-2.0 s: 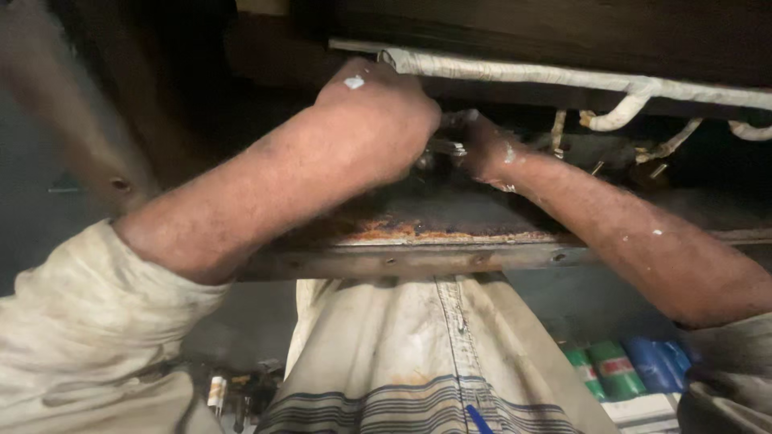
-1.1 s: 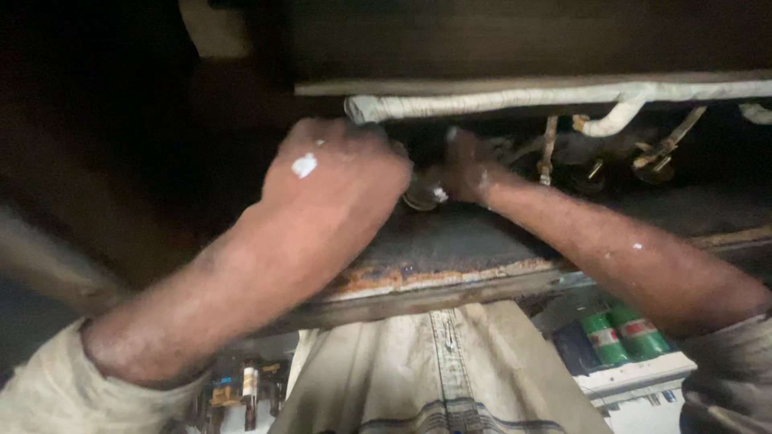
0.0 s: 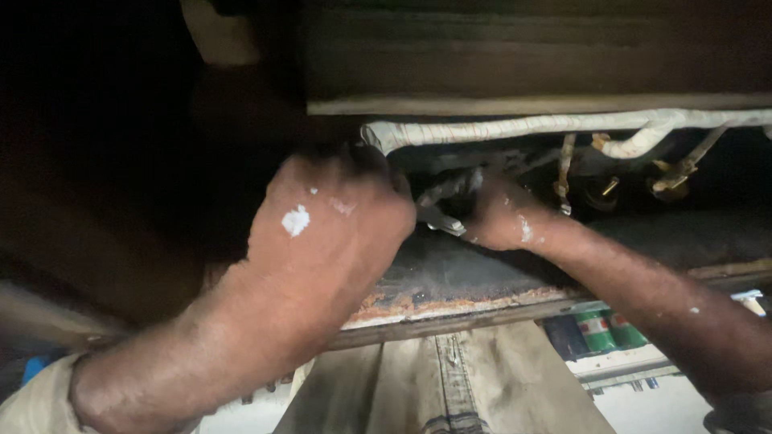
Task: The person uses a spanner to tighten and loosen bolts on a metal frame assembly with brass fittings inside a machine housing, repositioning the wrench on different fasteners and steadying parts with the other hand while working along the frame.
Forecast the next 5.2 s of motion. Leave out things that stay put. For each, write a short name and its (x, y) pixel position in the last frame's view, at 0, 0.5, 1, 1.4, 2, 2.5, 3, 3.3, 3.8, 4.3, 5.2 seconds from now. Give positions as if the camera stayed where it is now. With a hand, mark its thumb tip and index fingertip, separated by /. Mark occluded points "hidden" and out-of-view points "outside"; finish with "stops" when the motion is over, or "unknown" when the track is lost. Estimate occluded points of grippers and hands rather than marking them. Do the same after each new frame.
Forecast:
silver cable lug: hidden hidden hidden hidden (557, 198) (730, 235) (766, 250) (755, 253) (699, 216) (720, 195) (698, 180)
silver cable lug: hidden hidden hidden hidden hidden hidden hidden hidden hidden (367, 178) (387, 196)
stiff wire lead with bare strands: (434, 218) (430, 222) (422, 200) (417, 179) (422, 179) (428, 179) (429, 180) (425, 174) (427, 176) (405, 182) (423, 198)
left hand: (354, 247)/(367, 234) (359, 236)/(343, 197) (362, 202)/(357, 203) (363, 167)/(360, 159) (382, 177)/(376, 163) (417, 200)/(412, 178) (420, 199)/(425, 162) (404, 188)/(424, 171) (414, 196)/(428, 169) (402, 189)/(404, 156) (444, 168)/(430, 149)
right hand: (455, 223)/(451, 192) (452, 218)/(430, 194) (457, 213)/(444, 187) (462, 195)/(441, 176) (533, 206)/(529, 173) (703, 225)/outside (742, 265)/outside (713, 246)/outside (671, 215)/(682, 196) (696, 197)/(700, 173) (678, 190)/(680, 171)

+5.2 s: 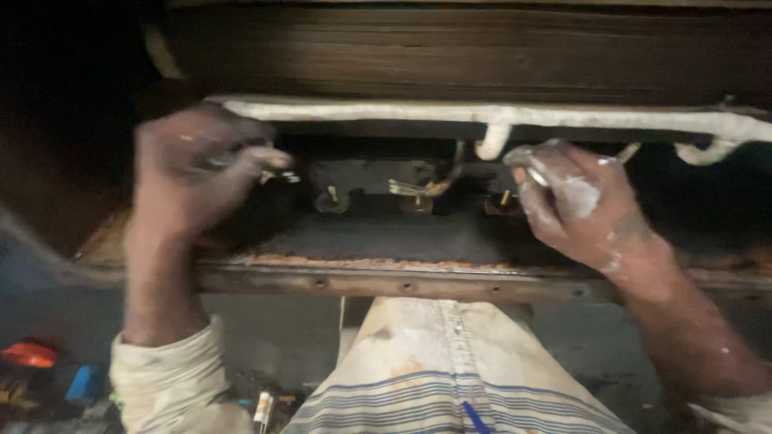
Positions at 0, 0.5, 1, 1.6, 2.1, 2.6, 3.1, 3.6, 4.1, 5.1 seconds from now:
silver cable lug: (534, 175) (543, 177) (529, 149) (375, 176) (396, 179) hidden hidden hidden hidden hidden
silver cable lug: (218, 160) (105, 243) (127, 272) (139, 260) (214, 209) (277, 167) (183, 49) (234, 17) hidden hidden
stiff wire lead with bare strands: (273, 175) (269, 166) (269, 166) (269, 166) (269, 166) (248, 135) (229, 108) (260, 89) (317, 96) (277, 118)
left hand: (277, 146)/(265, 131) (137, 183)/(128, 184) (150, 225)/(130, 217) (173, 216)/(159, 210) (237, 211)/(204, 187) (274, 175)/(256, 167) (217, 61)/(201, 45) (269, 32)/(251, 7) (351, 67)/(353, 47) (292, 118)/(283, 117)
right hand: (521, 185)/(516, 166) (528, 189)/(523, 166) (512, 165)/(496, 114) (364, 173)/(369, 173) (382, 150)/(372, 157) (323, 137)/(308, 100) (335, 115)/(316, 68) (346, 123)/(349, 109) (358, 183)/(345, 162) (390, 160)/(370, 144)

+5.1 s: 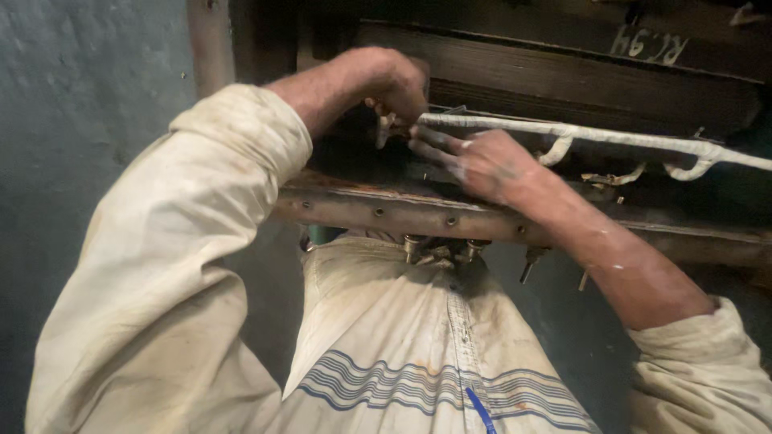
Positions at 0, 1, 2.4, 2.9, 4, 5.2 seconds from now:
stiff wire lead with bare strands: (392, 123) (418, 138) (398, 135) (410, 135) (410, 137) (423, 146)
left hand: (408, 123)/(396, 123) (453, 118)/(454, 108) (382, 109)/(385, 98) (390, 114)/(395, 100) (394, 101)/(408, 92) (379, 102)/(385, 93)
right hand: (467, 170)/(447, 160) (430, 152)/(423, 143) (426, 160)/(435, 160) (446, 156)/(451, 149) (442, 157)/(450, 158) (457, 164)/(466, 154)

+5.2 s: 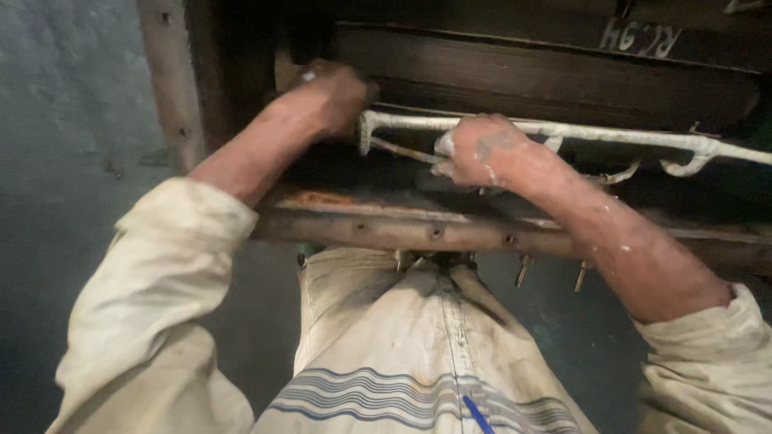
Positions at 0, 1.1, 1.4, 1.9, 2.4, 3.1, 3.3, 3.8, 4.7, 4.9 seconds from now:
silver cable lug: hidden hidden hidden hidden hidden (471, 163) (476, 157) (469, 184) (463, 190) (462, 187)
stiff wire lead with bare strands: (405, 152) (439, 157) (440, 159) (444, 147) (435, 149) (390, 142) (390, 142) (446, 173) stops
left hand: (359, 107)/(366, 97) (402, 156)/(425, 124) (401, 157)/(423, 124) (427, 132)/(438, 112) (411, 137)/(424, 106) (475, 189)/(465, 173) (468, 183)/(475, 178) (444, 179)/(435, 178) (445, 180)/(460, 172) (447, 184)/(458, 173)
right hand: (442, 169)/(451, 158) (458, 175)/(477, 164) (453, 177)/(471, 168) (460, 165)/(483, 154) (444, 145)/(460, 138) (475, 140)/(482, 104) (478, 141)/(482, 106) (493, 227)/(465, 202) (504, 212)/(469, 203) (497, 206)/(470, 197)

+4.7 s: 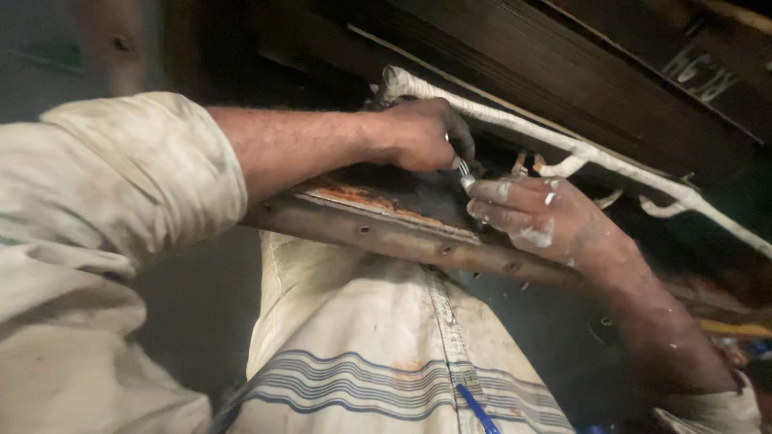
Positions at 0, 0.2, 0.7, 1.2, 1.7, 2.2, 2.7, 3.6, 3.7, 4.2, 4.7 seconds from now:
silver cable lug: (470, 187) (473, 185) (479, 185) (481, 155) (494, 173) (483, 164) (476, 158) (472, 146) (477, 159) (477, 151) (478, 145)
stiff wire lead with bare strands: (461, 166) (459, 166) hidden hidden hidden (469, 139) (466, 137) (462, 122) (466, 133) (469, 126) (470, 121)
left hand: (451, 166)/(467, 158) (451, 170)/(464, 158) (458, 165)/(452, 157) (447, 136)/(452, 127) (474, 127)/(470, 121) (459, 126)/(474, 112) (447, 123)/(493, 100) (435, 112)/(447, 97) (441, 112)/(448, 98) (458, 110)/(461, 98) (460, 110)/(462, 98)
right hand: (506, 223)/(474, 204) (502, 216)/(480, 201) (499, 205)/(483, 197) (506, 185)/(493, 176) (511, 175)/(484, 156) (500, 194)/(487, 173) (503, 190)/(474, 166) (474, 188)/(466, 159) (473, 181)/(487, 129) (472, 189)/(489, 180) (471, 174)/(500, 159)

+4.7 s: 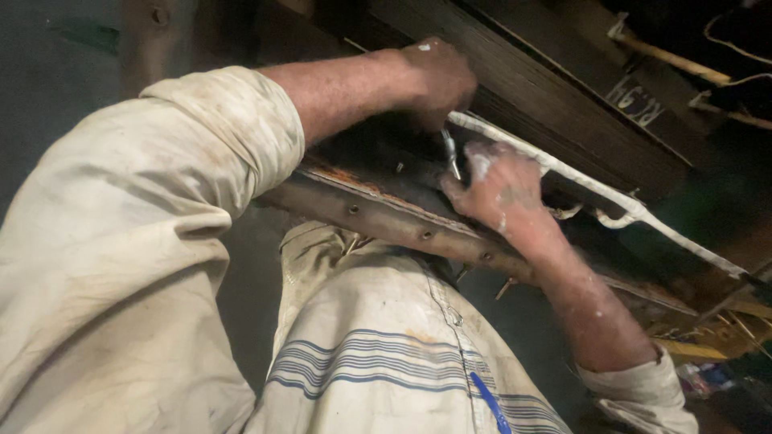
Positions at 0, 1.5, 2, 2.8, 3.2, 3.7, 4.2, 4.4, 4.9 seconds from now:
silver cable lug: (452, 154) (454, 150) (455, 151) (476, 169) (470, 172) (465, 164) (457, 159) (456, 151) (457, 157)
left hand: (436, 122)/(438, 113) (436, 119)/(435, 108) (420, 119)/(426, 114) (433, 129)/(442, 120) (431, 129)/(435, 121) stops
right hand: (446, 180)/(471, 168) (455, 168)/(462, 167) (457, 172)/(464, 173) (477, 188)/(492, 189) (474, 191)/(486, 191) (469, 180)/(478, 181) (456, 173)/(472, 179) (457, 168)/(471, 172) (468, 199)/(472, 180)

